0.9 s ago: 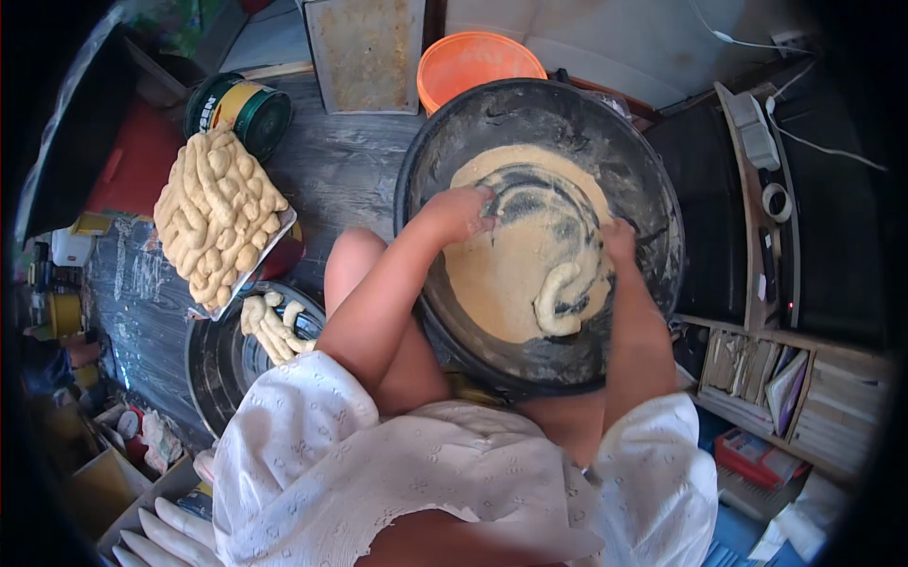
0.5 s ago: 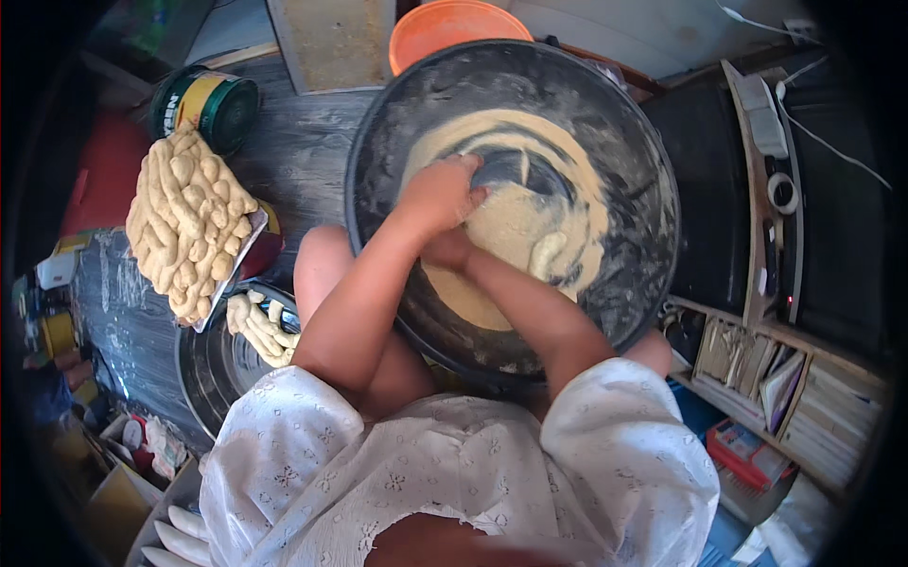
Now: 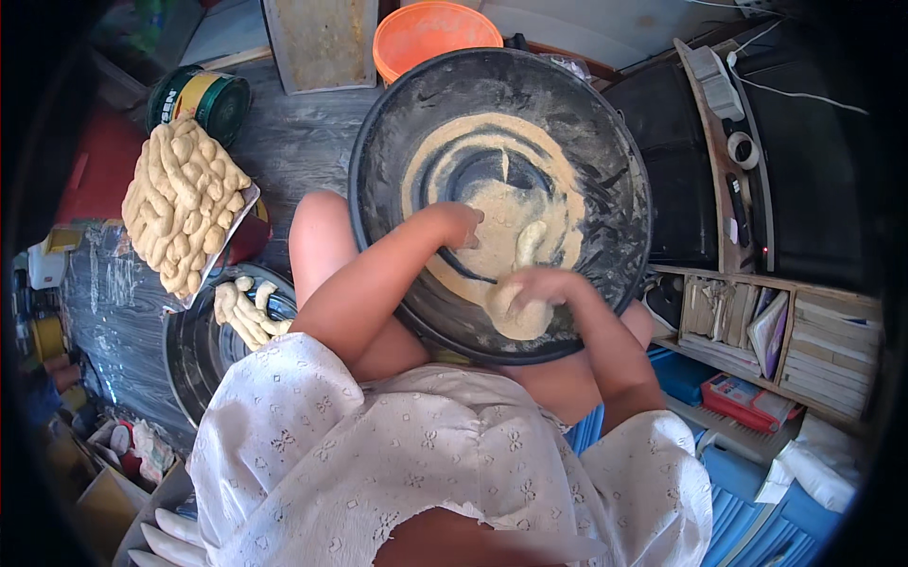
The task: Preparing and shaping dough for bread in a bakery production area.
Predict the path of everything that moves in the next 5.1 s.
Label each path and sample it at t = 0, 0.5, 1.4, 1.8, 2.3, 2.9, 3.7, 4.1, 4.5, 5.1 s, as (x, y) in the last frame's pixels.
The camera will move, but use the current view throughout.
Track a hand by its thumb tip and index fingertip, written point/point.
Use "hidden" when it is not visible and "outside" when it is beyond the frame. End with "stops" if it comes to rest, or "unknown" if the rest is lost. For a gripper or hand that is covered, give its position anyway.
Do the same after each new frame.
long dough log: (528, 248) (513, 260) (483, 285) (508, 245) (495, 189) (343, 166) (140, 196) (136, 201) (135, 202) (133, 211)
left hand: (474, 248)/(473, 223) (480, 223)/(479, 196) (448, 285)/(449, 271) (525, 215)/(519, 192) (519, 124)/(511, 130) (356, 159)/(355, 137) (156, 196)/(140, 195) (159, 207)/(147, 205) (154, 218)/(151, 213) (196, 308)/(182, 320)
right hand: (515, 298)/(505, 285) (511, 246)/(524, 229) (493, 303)/(495, 268) (484, 257)/(486, 239) (473, 262)/(475, 240) (491, 274)/(484, 252) (499, 258)/(496, 247) (496, 263)/(493, 249) (495, 273)/(490, 257) (496, 265)/(495, 253)

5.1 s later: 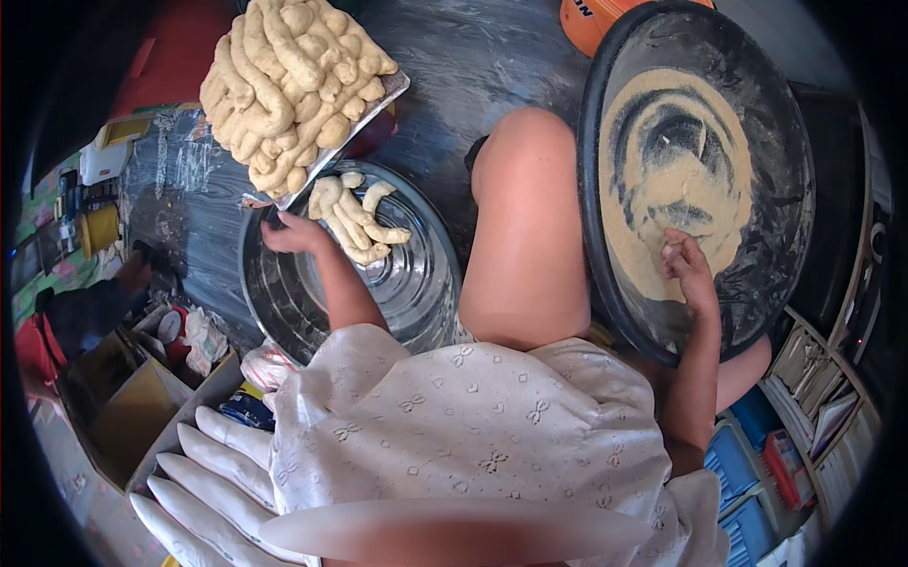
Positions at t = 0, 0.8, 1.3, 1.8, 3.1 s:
long dough log: (373, 228) (381, 234) (339, 257) (305, 347) (688, 179)
left hand: (292, 203)/(272, 215) (385, 225)/(384, 227) (345, 286)/(347, 267) (295, 469)/(293, 430) (670, 179)/(665, 145)
right hand: (668, 252)/(667, 236) (428, 231)/(423, 227) (402, 242)/(353, 206) (444, 313)/(384, 275) (708, 183)/(711, 170)

